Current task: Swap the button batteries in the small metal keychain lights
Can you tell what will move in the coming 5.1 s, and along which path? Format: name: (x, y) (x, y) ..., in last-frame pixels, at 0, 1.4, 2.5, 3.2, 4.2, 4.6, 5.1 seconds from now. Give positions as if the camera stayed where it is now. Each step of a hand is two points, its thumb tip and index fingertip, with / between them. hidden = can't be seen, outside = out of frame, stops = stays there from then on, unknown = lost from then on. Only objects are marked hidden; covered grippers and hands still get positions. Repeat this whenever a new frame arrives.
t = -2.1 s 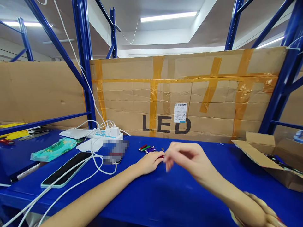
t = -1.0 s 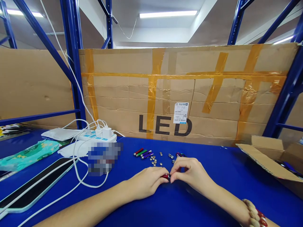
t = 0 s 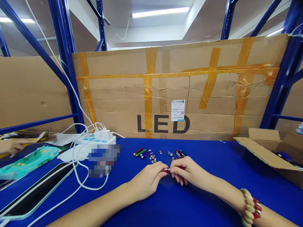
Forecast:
red keychain light body: (165, 170) (149, 156) (153, 158) (157, 163) stops
red end cap with carabiner: (178, 154) (179, 153) (165, 168) (169, 170) (170, 158) stops
left hand: (166, 171)/(170, 177) (156, 153)/(156, 155) (164, 157)/(157, 161) (167, 163)/(160, 168) unknown
right hand: (167, 168)/(174, 178) (183, 150)/(182, 152) (166, 168)/(164, 171) (165, 170)/(167, 179) (168, 158)/(161, 159) (168, 158)/(161, 158) (168, 157)/(161, 153)

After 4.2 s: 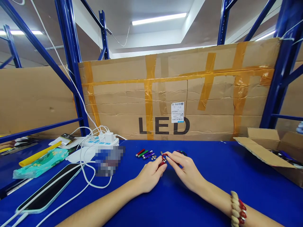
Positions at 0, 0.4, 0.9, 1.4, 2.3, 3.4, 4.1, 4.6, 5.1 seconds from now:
red keychain light body: (159, 162) (160, 161) (158, 162) (159, 168) (161, 171) (161, 178) (163, 180) (160, 177) (161, 174)
red end cap with carabiner: (170, 158) (170, 158) (170, 158) (173, 167) (171, 169) (172, 176) (173, 182) (170, 178) (171, 175)
right hand: (168, 158)/(162, 159) (168, 157)/(162, 158) (169, 157)/(162, 154) (163, 165)/(161, 162) (164, 168)/(162, 173) (161, 173)/(166, 183) (159, 181)/(161, 187) (160, 173)/(164, 186) (161, 173)/(161, 182)

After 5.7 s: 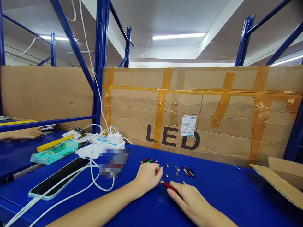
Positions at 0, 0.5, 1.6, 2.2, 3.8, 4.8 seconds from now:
red keychain light body: (168, 186) (168, 197) (202, 168) (210, 170) (213, 170) (213, 170)
red end cap with carabiner: (177, 192) (179, 199) hidden hidden (227, 179) (227, 179)
purple keychain light body: (154, 166) (154, 166) (154, 166) (155, 165) (167, 218) (160, 168)
left hand: (161, 166)/(158, 176) (165, 169)/(160, 185) (146, 158)/(151, 156) (155, 168)/(157, 164) outside/(176, 212) (167, 166)/(164, 172)
right hand: (167, 188)/(172, 200) (164, 196)/(176, 208) (201, 167)/(201, 169) (220, 176)/(208, 169) (181, 175)/(182, 177) (188, 181)/(190, 184)

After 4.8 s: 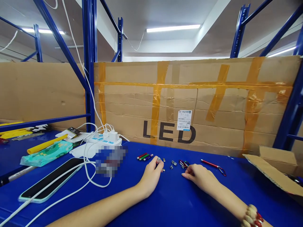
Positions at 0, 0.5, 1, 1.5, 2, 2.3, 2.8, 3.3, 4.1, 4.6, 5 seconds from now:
purple keychain light body: (157, 163) (159, 165) (169, 170) (167, 173) (164, 176) (164, 177) (163, 178) (163, 175) (153, 160) (160, 164) (169, 175)
silver button battery: hidden (187, 179) (174, 166) (170, 170) (168, 174) (167, 176) (165, 177) (166, 174) hidden hidden hidden
left hand: (164, 161)/(162, 167) (166, 163)/(162, 168) (174, 171)/(173, 178) (176, 173)/(171, 180) (171, 179)/(168, 183) (168, 182)/(163, 185) (167, 183)/(160, 185) (167, 181)/(162, 183) (157, 162)/(155, 161) (159, 167)/(161, 167) (168, 180)/(167, 178)
right hand: (185, 173)/(187, 176) (187, 177)/(191, 181) (177, 164)/(173, 165) (172, 168)/(172, 172) (170, 174)/(168, 178) (168, 177)/(166, 180) (167, 178)/(163, 181) (169, 176)/(164, 178) (173, 178)/(165, 167) (170, 183)/(164, 165) (169, 181)/(164, 171)

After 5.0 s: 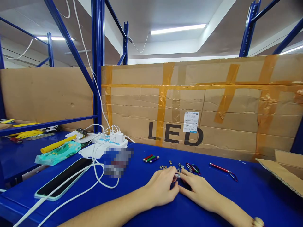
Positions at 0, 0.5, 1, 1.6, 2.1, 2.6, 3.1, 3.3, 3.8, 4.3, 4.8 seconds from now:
purple keychain light body: (176, 178) (177, 179) (172, 175) (169, 175) (169, 179) (166, 171) (157, 159) (160, 163) (161, 166) (163, 168) (168, 171)
silver button battery: hidden hidden hidden (178, 169) (172, 178) hidden hidden hidden hidden hidden hidden
left hand: (175, 183)/(174, 181) (176, 184)/(177, 183) (173, 181)/(174, 179) (171, 178)/(168, 181) (173, 184)/(167, 186) (170, 175)/(166, 177) (161, 166)/(159, 164) (162, 163)/(161, 165) (169, 165)/(162, 169) (170, 167)/(163, 173) (173, 176)/(168, 177)
right hand: (177, 185)/(171, 174) (179, 183)/(177, 185) (178, 183)/(175, 184) (181, 172)/(175, 170) (178, 181)/(172, 180) (179, 177)/(173, 169) (180, 174)/(175, 168) (177, 173)/(172, 164) (173, 174)/(171, 165) (174, 175)/(172, 175) (180, 167)/(177, 166)

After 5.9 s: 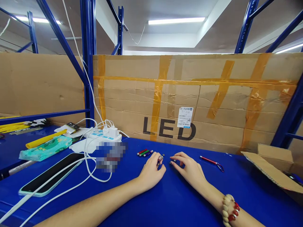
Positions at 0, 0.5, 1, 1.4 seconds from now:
purple keychain light body: (159, 162) (159, 162) (163, 160) (169, 164)
silver button battery: hidden (171, 164) (174, 158) (173, 163)
left hand: (161, 165)/(160, 165) (162, 166)/(161, 165) (166, 162)/(165, 165) (169, 166)/(171, 171)

